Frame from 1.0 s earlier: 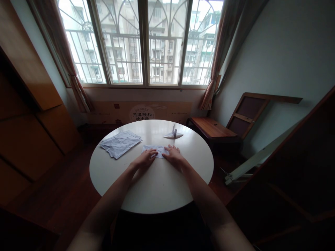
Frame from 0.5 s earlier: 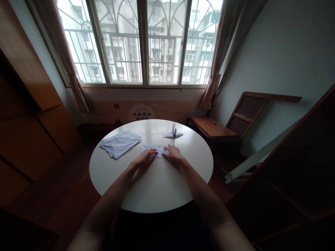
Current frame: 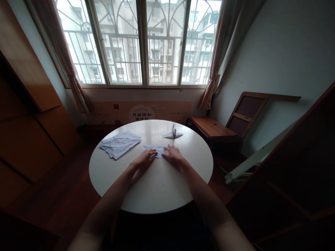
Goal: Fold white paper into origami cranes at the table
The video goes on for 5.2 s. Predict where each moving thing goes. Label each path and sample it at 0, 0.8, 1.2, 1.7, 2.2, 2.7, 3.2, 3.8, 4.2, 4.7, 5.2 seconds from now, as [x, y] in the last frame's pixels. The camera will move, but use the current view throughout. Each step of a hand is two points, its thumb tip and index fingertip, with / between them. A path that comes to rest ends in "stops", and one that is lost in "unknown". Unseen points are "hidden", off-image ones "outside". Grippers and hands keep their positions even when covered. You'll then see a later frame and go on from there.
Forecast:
left hand: [155, 157]/[158, 153] [156, 157]/[158, 153] [155, 157]/[158, 153] [156, 157]/[158, 153] [155, 157]/[158, 153] [156, 157]/[158, 153] [156, 157]/[158, 153] [155, 157]/[158, 153] [155, 157]/[158, 154] [153, 155]/[152, 152] [150, 153]/[150, 151]

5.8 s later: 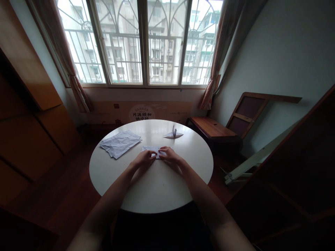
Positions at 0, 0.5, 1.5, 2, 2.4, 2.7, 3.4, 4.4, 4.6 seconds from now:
left hand: [156, 157]/[157, 155] [156, 157]/[157, 155] [156, 157]/[156, 156] [156, 157]/[156, 156] [156, 157]/[156, 156] [156, 157]/[156, 156] [151, 153]/[147, 151] [148, 152]/[145, 152] [155, 154]/[154, 152]
right hand: [159, 156]/[158, 151] [159, 156]/[158, 152] [167, 150]/[166, 148] [164, 152]/[165, 149] stops

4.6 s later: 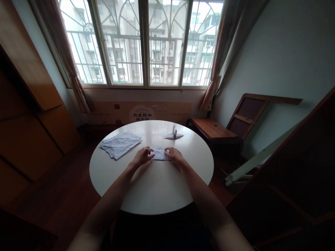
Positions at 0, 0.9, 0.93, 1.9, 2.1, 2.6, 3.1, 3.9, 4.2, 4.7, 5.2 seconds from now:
left hand: [155, 155]/[154, 152] [157, 159]/[156, 157] [157, 159]/[156, 158] [156, 158]/[158, 159] [158, 160]/[158, 158] [158, 161]/[157, 157] [157, 160]/[158, 160] [155, 158]/[156, 157] [155, 158]/[156, 157] [155, 158]/[156, 157] [154, 154]/[152, 157]
right hand: [164, 153]/[165, 150] [165, 151]/[164, 151] [165, 151]/[164, 151] [162, 152]/[162, 152] [158, 157]/[159, 154] [159, 160]/[158, 155] [159, 155]/[159, 154] [164, 157]/[159, 153] [166, 157]/[160, 153] [165, 157]/[159, 154] [164, 152]/[164, 151]

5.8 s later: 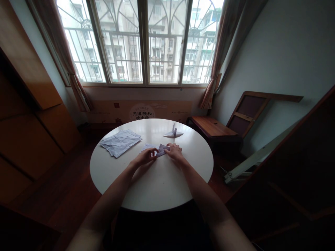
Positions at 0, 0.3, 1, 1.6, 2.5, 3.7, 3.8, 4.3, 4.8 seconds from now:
folded white paper sheet: [159, 149] [159, 150] [158, 151] [158, 152] [157, 150] [157, 150] [157, 150] [156, 150] [151, 136]
left hand: [157, 157]/[159, 154] [157, 156]/[159, 157] [158, 159]/[161, 156] [158, 158]/[160, 156] [156, 157]/[156, 155] [157, 157]/[156, 154] [156, 157]/[156, 155] [153, 157]/[156, 152] [150, 142]/[150, 139]
right hand: [165, 150]/[167, 146] [166, 150]/[166, 146] [161, 153]/[157, 151] [160, 152]/[156, 149] [162, 152]/[158, 151] [173, 143]/[170, 140] [171, 145]/[168, 141] [164, 145]/[162, 148] [162, 144]/[169, 131]

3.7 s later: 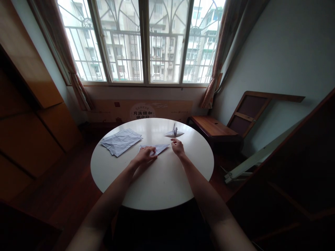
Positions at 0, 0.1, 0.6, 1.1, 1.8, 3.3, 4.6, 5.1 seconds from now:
folded white paper sheet: [158, 149] [158, 149] [156, 149] [152, 136] [158, 151] [159, 149] [156, 147] [156, 147]
left hand: [157, 156]/[156, 154] [156, 156]/[156, 154] [153, 156]/[156, 151] [150, 141]/[150, 138] [152, 152]/[153, 150] [154, 156]/[156, 153] stops
right hand: [173, 143]/[170, 140] [171, 144]/[169, 141] [164, 145]/[162, 148] [162, 143]/[169, 130] [166, 150]/[164, 148] unknown

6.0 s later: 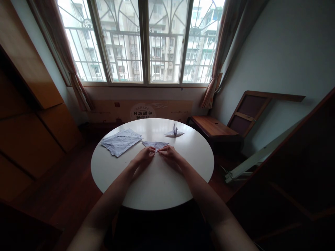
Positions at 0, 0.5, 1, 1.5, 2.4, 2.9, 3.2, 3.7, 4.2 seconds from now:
folded white paper sheet: [156, 146] [156, 146] [156, 146] [158, 149] [158, 151] [163, 153] [162, 149] stops
left hand: [155, 154]/[157, 154] [155, 154]/[157, 154] [155, 154]/[157, 154] [156, 155]/[159, 154] [149, 150]/[147, 152] [161, 159]/[165, 154] [160, 158]/[162, 155] [156, 155]/[159, 154] [156, 155]/[159, 154]
right hand: [160, 152]/[157, 151] [167, 148]/[166, 144] [166, 150]/[166, 145] [162, 153]/[162, 150] [161, 152]/[164, 148] [164, 149]/[164, 148] stops

